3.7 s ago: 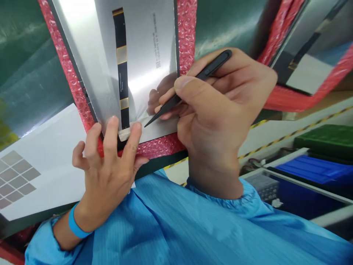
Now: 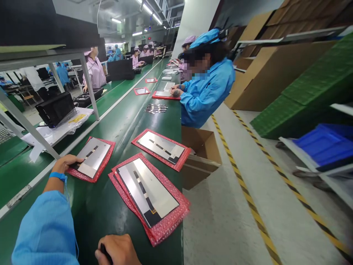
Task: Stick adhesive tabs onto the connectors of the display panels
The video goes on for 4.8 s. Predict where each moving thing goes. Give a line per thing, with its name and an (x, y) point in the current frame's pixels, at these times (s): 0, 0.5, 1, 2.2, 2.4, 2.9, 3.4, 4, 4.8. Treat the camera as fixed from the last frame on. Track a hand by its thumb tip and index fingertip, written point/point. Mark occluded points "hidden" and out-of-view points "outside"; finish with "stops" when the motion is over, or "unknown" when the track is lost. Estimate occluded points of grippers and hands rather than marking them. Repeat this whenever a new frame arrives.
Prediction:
black tweezers: (106, 254) (136, 222) (140, 223) outside outside outside outside outside outside
display panel on pink bubble wrap: (93, 158) (53, 215) outside outside stops
left hand: (85, 152)/(84, 155) (42, 213)/(40, 217) outside outside outside outside outside outside outside
right hand: (97, 254)/(102, 258) (134, 217)/(130, 221) (137, 217)/(137, 223) unknown

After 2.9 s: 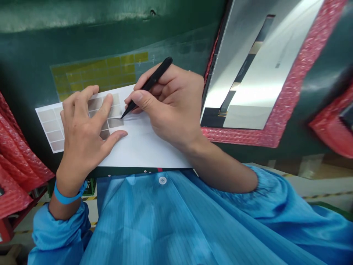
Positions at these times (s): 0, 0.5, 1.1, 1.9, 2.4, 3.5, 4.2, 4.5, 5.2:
black tweezers: (148, 85) outside (221, 71) outside outside outside outside outside outside
grey adhesive tab: (115, 122) (257, 79) (160, 112) (164, 115) (164, 115) (164, 115) hidden hidden hidden
yellow adhesive tab: hidden hidden hidden (136, 57) (136, 57) (147, 51) (259, 89) (243, 99) (250, 96)
left hand: (125, 131)/(117, 97) (125, 122)/(125, 83) (146, 126)/(159, 109) (122, 91)/(121, 60) (124, 91)/(125, 61) (132, 87)/(130, 52) (188, 109)/(211, 80) (205, 116)/(236, 96) (204, 118)/(229, 94)
right hand: (126, 90)/(136, 94) outside (192, 77)/(205, 79) outside outside (173, 8)/(192, 3) outside (328, 52)/outside (351, 38)/(347, 56)

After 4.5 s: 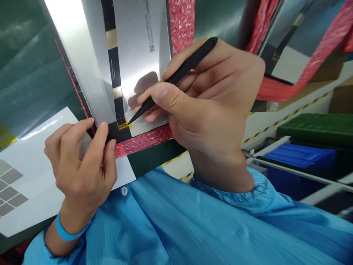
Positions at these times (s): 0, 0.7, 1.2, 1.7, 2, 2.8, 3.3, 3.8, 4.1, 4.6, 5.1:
black tweezers: (174, 79) (170, 80) (171, 76) (197, 73) (200, 74) (75, 130) (117, 110) (152, 85) (149, 80) stops
grey adhesive tab: hidden hidden hidden hidden hidden (79, 149) (103, 137) (124, 131) (122, 131) stops
left hand: (109, 147)/(114, 128) (111, 148)/(112, 125) (118, 149)/(125, 129) (132, 150)/(131, 120) (129, 154)/(124, 125) (83, 171)/(60, 149) (79, 173)/(59, 150) (108, 146)/(106, 125) (109, 149)/(107, 126) (109, 150)/(104, 130) (108, 152)/(110, 131)
right hand: (139, 85)/(165, 85) (135, 79)/(157, 84) (137, 78)/(161, 88) (167, 69)/(180, 75) (171, 68)/(185, 74) (41, 143)/(77, 125) (89, 113)/(120, 98) (122, 87)/(144, 88) (118, 89)/(140, 86) (128, 87)/(138, 87) (123, 86)/(140, 89)

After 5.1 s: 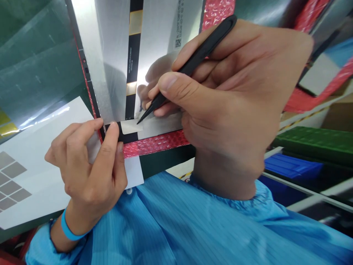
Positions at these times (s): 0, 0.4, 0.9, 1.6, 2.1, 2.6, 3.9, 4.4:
black tweezers: (188, 68) (189, 68) (210, 71) (196, 81) (194, 90) hidden hidden hidden
display panel on pink bubble wrap: (139, 49) (139, 49) (139, 49) (139, 63) hidden outside hidden hidden
grey adhesive tab: (131, 127) (133, 125) (124, 124) (121, 125) outside outside hidden hidden
left hand: (116, 150)/(122, 127) (115, 147)/(127, 128) (132, 148)/(137, 119) (107, 58)/(82, 68) unknown
right hand: (148, 75)/(169, 81) (146, 75)/(172, 82) (179, 77)/(204, 72) (180, 72)/(191, 73) (194, 79)/(210, 79) outside unknown

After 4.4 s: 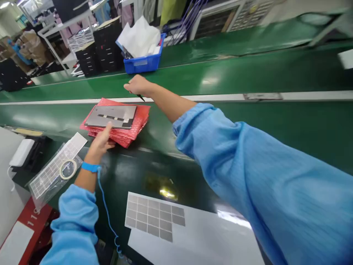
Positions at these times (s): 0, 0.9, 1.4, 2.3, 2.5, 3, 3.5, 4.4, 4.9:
black tweezers: (141, 97) hidden hidden hidden hidden (258, 264) (250, 185) (244, 193) (252, 197)
stack of panels in pink bubble wrap: (117, 125) (109, 114) (105, 108) (105, 108) (105, 108) (105, 108) hidden hidden hidden
yellow adhesive tab: hidden hidden hidden hidden (205, 199) (205, 199) (205, 199) (212, 201) (215, 206)
left hand: (111, 121)/(111, 127) outside/(310, 204) (204, 183)/(196, 178) outside outside outside (191, 200)/(189, 189) (202, 203)/(207, 189) (202, 204)/(205, 187)

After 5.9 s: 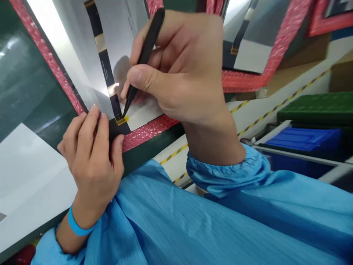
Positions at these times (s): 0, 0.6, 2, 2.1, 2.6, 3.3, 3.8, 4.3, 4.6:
black tweezers: (143, 63) (141, 73) (147, 66) (137, 81) outside outside (113, 70) (138, 75) (141, 72)
grey adhesive tab: hidden hidden hidden hidden (6, 197) (3, 205) (103, 117) (121, 123) (122, 123)
left hand: (118, 139)/(115, 114) (119, 142)/(119, 114) (97, 171)/(88, 150) (51, 201)/(39, 184) (25, 205)/outside (28, 203)/outside (15, 206)/outside (112, 143)/(109, 125) (113, 145)/(110, 125)

